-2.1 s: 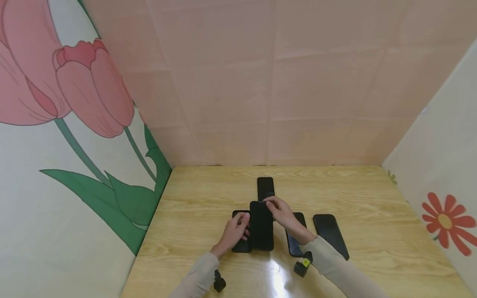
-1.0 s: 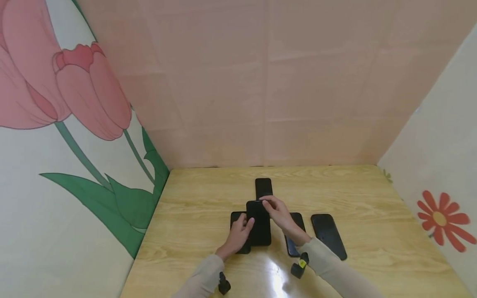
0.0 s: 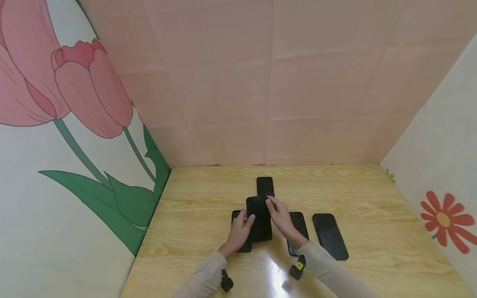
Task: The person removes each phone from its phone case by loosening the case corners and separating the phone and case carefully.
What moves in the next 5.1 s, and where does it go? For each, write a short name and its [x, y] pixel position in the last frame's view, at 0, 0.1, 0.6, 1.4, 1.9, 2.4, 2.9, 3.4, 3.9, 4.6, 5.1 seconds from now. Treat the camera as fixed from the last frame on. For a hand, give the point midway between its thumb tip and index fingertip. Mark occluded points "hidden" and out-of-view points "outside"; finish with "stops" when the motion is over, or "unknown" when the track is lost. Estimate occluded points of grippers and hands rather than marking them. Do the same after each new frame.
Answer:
black-screen smartphone: [259, 219] [260, 219] [259, 221] [256, 221] [254, 220] [253, 218] [253, 213] [253, 208] [256, 207] [251, 208] [249, 210]
black phone case: [259, 220] [260, 221] [259, 222] [256, 222] [254, 221] [253, 219] [253, 214] [253, 210] [256, 208] [251, 209] [249, 211]
left hand: [263, 215] [263, 215] [262, 215] [259, 216] [257, 215] [257, 213] [255, 208] [255, 204] [258, 202] [251, 205] [251, 206]
right hand: [274, 198] [275, 199] [277, 202] [272, 203] [270, 203] [271, 208] [271, 211] [272, 214] [278, 212] [272, 214] [270, 211]

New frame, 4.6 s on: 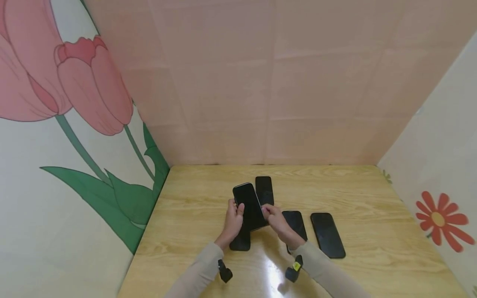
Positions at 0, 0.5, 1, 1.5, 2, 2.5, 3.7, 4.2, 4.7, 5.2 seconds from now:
black-screen smartphone: [250, 207] [249, 209] [250, 209] [250, 209] [251, 211] [253, 210] [253, 211] [254, 213] [255, 214] [260, 214]
black phone case: [250, 208] [249, 210] [250, 210] [250, 210] [251, 212] [253, 212] [252, 213] [252, 215] [253, 216] [244, 216]
right hand: [272, 212] [269, 209] [271, 209] [269, 211] [271, 213] [272, 214] [272, 218] [273, 220] [275, 222] [280, 220]

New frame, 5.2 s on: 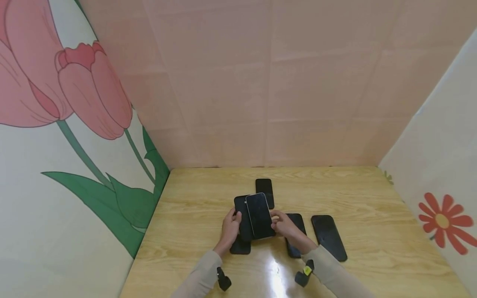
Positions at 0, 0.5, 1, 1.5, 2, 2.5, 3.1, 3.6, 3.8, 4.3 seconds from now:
black-screen smartphone: [260, 216] [266, 213] [271, 208] [281, 200] [286, 194] stops
black phone case: [244, 219] [246, 219] [247, 220] [250, 222] [249, 226] [251, 226] [252, 230] stops
left hand: [249, 210] [246, 211] [246, 211] [249, 214] [249, 217] [250, 217] [254, 219] stops
right hand: [281, 222] [285, 218] [289, 214] [299, 205] [304, 198] [306, 198] stops

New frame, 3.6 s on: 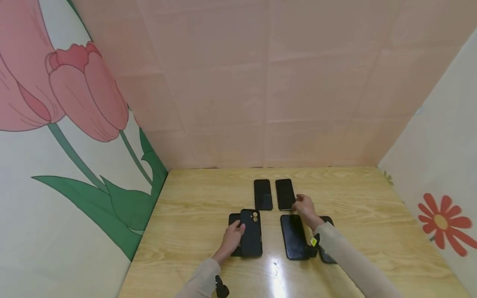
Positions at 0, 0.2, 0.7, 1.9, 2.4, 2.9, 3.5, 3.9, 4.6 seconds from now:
black phone case: [251, 233] [252, 233] [251, 232] [258, 232] [260, 232] [263, 234] stops
left hand: [252, 222] [252, 222] [252, 222] [258, 221] [261, 220] [264, 223] [265, 226] stops
right hand: [305, 202] [306, 200] [307, 202] [304, 212] [306, 215] [306, 217] stops

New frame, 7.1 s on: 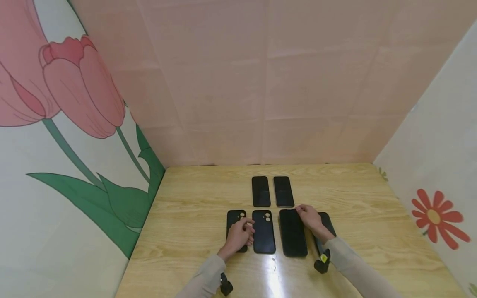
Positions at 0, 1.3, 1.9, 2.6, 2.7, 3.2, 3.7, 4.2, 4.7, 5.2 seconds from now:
black-screen smartphone: [293, 233] [285, 227] [276, 229] [270, 229] [269, 229] [266, 226] [266, 222] [266, 222] stops
black phone case: [293, 233] [285, 228] [276, 230] [270, 230] [269, 230] [266, 227] [266, 223] [266, 223] stops
left hand: [261, 225] [269, 221] [271, 220] [273, 223] [274, 222] [272, 218] [272, 218] [270, 218] stops
right hand: [306, 209] [298, 204] [291, 206] [286, 205] [285, 205] [282, 203] [284, 208] [285, 208] [283, 208] [280, 208]

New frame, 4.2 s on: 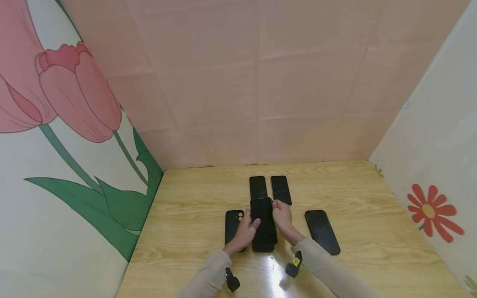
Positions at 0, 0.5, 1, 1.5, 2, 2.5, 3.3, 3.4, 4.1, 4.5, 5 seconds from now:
black-screen smartphone: [263, 221] [261, 222] [260, 221] [259, 222] [258, 222] [254, 217] [252, 211] stops
black phone case: [263, 222] [261, 223] [260, 222] [259, 223] [258, 222] [254, 218] [252, 212] stops
left hand: [268, 217] [265, 216] [264, 217] [263, 217] [262, 217] [258, 214] [257, 208] [258, 208] [256, 207] stops
right hand: [282, 206] [280, 207] [277, 207] [276, 206] [275, 207] [271, 211] [272, 217] [273, 217] [275, 216] [271, 215] [270, 217]

